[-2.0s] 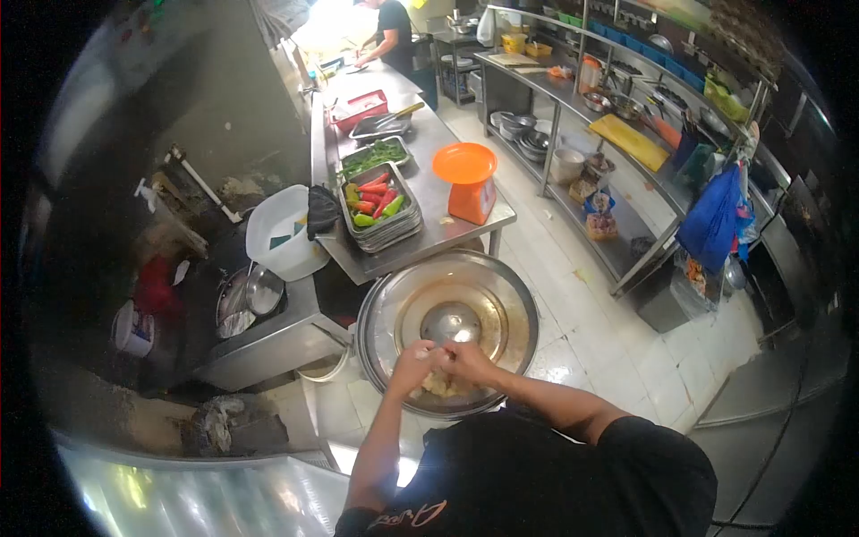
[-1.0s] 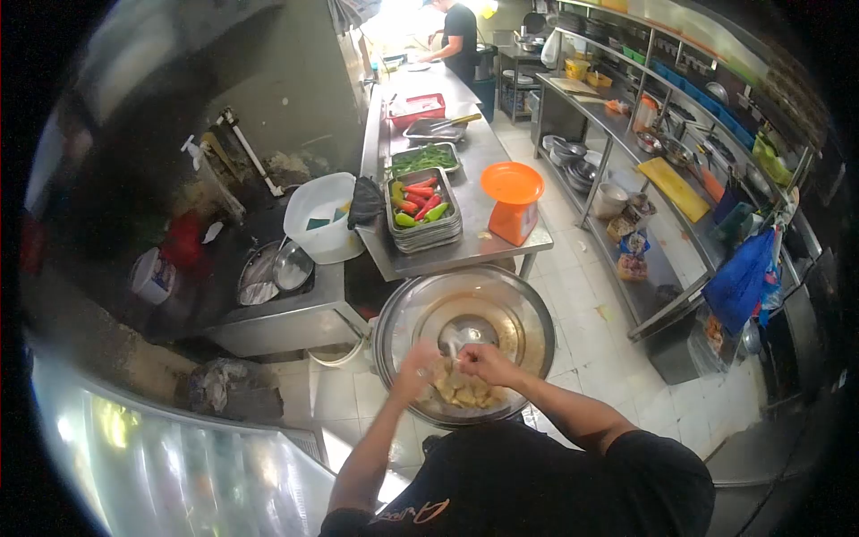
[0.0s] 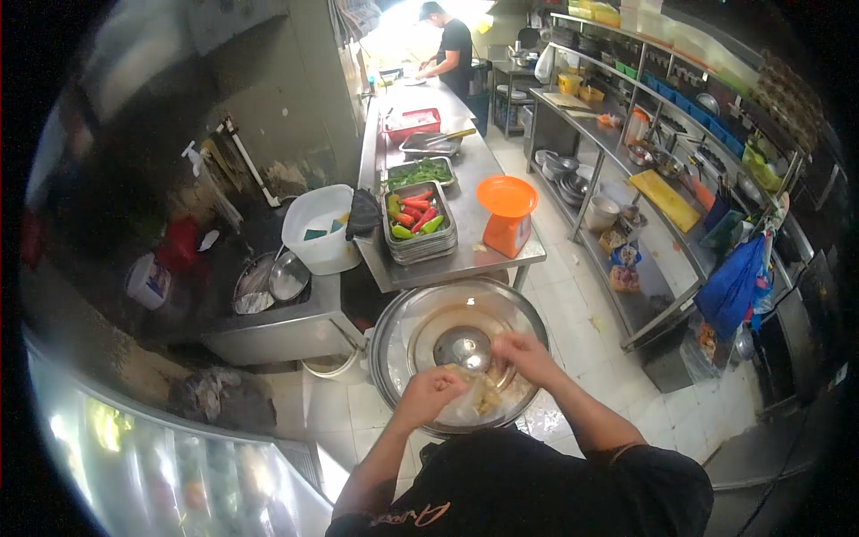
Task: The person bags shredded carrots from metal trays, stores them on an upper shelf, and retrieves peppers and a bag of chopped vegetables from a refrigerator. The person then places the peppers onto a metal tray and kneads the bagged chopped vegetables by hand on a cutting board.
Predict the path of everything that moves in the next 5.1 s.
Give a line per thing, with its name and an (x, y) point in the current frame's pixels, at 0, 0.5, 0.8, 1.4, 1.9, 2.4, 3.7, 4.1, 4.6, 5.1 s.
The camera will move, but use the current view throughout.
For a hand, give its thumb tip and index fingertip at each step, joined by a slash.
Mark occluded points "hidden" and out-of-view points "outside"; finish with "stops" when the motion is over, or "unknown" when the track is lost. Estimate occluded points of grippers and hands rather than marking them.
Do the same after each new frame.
clear plastic bag of chopped vegetables: (476, 391) (462, 394) (468, 384) (468, 391) (468, 377) (474, 376) (498, 379) (487, 387) (490, 384) (482, 391)
left hand: (459, 379)/(455, 382) (438, 367)/(442, 372) (465, 382)/(465, 385) (448, 370)/(451, 370) (437, 363)/(440, 364) (425, 360)/(427, 365) (496, 395)/(496, 392) (467, 393)/(462, 387) (473, 393)/(475, 385) (478, 396)/(468, 379)
right hand: (492, 354)/(491, 364) (465, 390)/(467, 397) (483, 360)/(483, 365) (483, 380)/(479, 373) (502, 337)/(499, 337) (528, 339)/(525, 331) (487, 394)/(477, 390) (488, 386)/(479, 373) stops

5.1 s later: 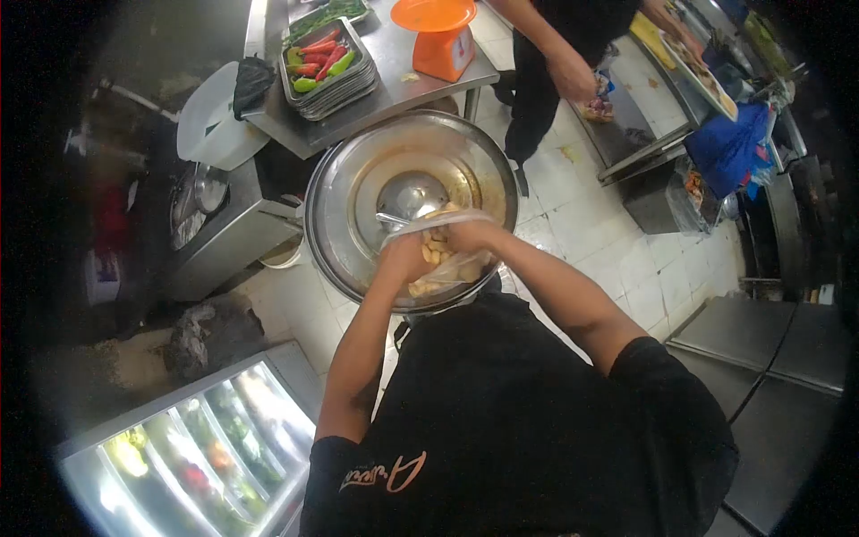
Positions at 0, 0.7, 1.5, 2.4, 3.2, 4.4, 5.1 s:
clear plastic bag of chopped vegetables: (440, 252) (435, 254) (598, 166) (678, 15) (658, 26) (651, 26) (650, 31)
left hand: (435, 260)/(421, 240) (424, 272)/(420, 240) (606, 168)/(581, 135) (666, 5)/(662, 1) (656, 22)/(657, 24) (639, 19)/(641, 24) (677, 17)/(679, 18)
right hand: (448, 243)/(432, 232) (439, 257)/(423, 234) (588, 187)/(569, 142) (672, 20)/(675, 8) (656, 24)/(664, 24) (649, 23)/(651, 22) (649, 33)/(651, 35)

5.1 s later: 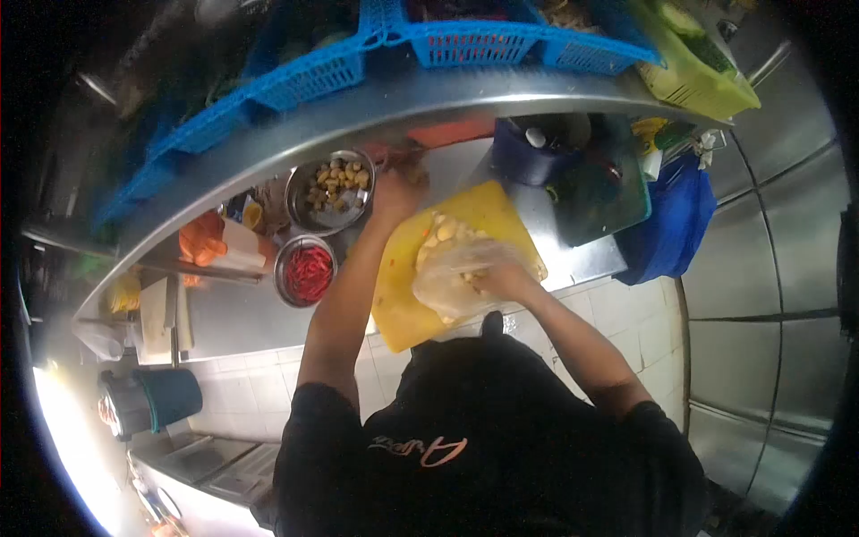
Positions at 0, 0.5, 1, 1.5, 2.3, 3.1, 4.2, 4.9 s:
clear plastic bag of chopped vegetables: (459, 268) (476, 278) (468, 267) (469, 267) (470, 260) (472, 257) (480, 253) (475, 267)
pale vegetable chunk: (416, 175) (417, 150) (418, 130) stops
handful of pale vegetable chunks: hidden hidden hidden hidden (511, 262) (480, 258) hidden hidden
left hand: (423, 171)/(417, 159) (499, 256)/(504, 263) (471, 282)/(468, 257) (474, 276)/(468, 261) (493, 272)/(485, 255) (483, 237)/(484, 232) (414, 116)/(422, 115) (477, 235)/(477, 238)
right hand: (473, 284)/(466, 269) (488, 259)/(479, 249) (484, 269)/(479, 254) (486, 267)/(479, 251) (506, 243)/(498, 236) (483, 274)/(485, 238) (520, 282)/(514, 265) (497, 247)/(494, 247)

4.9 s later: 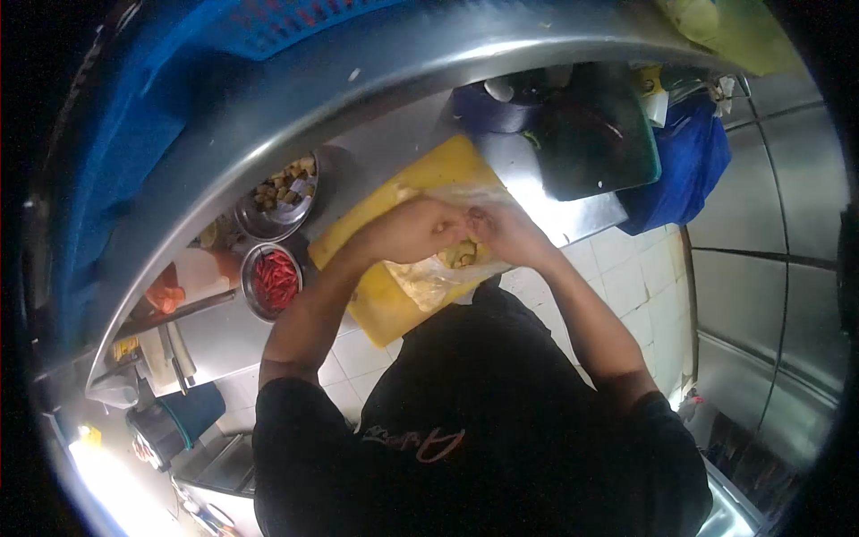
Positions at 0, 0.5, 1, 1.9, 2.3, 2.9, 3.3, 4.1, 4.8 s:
clear plastic bag of chopped vegetables: (447, 255) (441, 248) (448, 246) (435, 243) (435, 249) (428, 252) (429, 253) (423, 257) (421, 254)
left hand: (443, 219)/(444, 219) (446, 235)/(446, 222) (473, 239)/(464, 220) (381, 91)/(374, 92) (421, 235)/(419, 227) (412, 272)/(415, 265) (415, 279)/(421, 277) (404, 282)/(410, 273) (417, 293)/(410, 290)
right hand: (470, 228)/(467, 224) (466, 230)/(468, 212) (479, 233)/(473, 215) (468, 250)/(458, 238) (452, 255)/(447, 254) (441, 242)/(437, 236) (452, 246)/(450, 243) (444, 267)/(437, 261) (437, 269)/(432, 263)

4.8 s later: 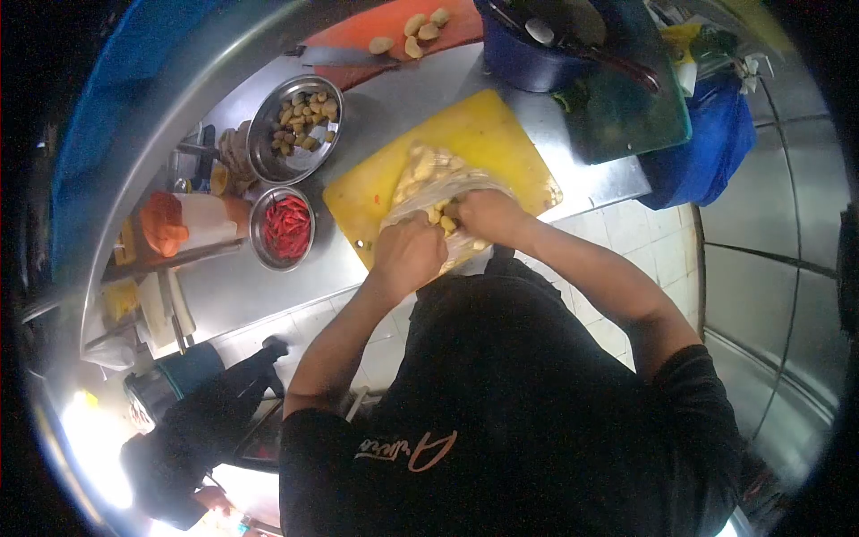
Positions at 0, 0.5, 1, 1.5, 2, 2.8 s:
left hand: (438, 241)/(430, 238) (449, 234)/(445, 231) (454, 220)/(454, 216) (451, 205)/(450, 202) (457, 198)/(453, 194) (405, 207)/(404, 198)
right hand: (459, 219)/(454, 214) (464, 190)/(467, 202) (480, 213)/(479, 208) (474, 210)/(478, 203) (478, 200)/(480, 198) (462, 204)/(445, 197)

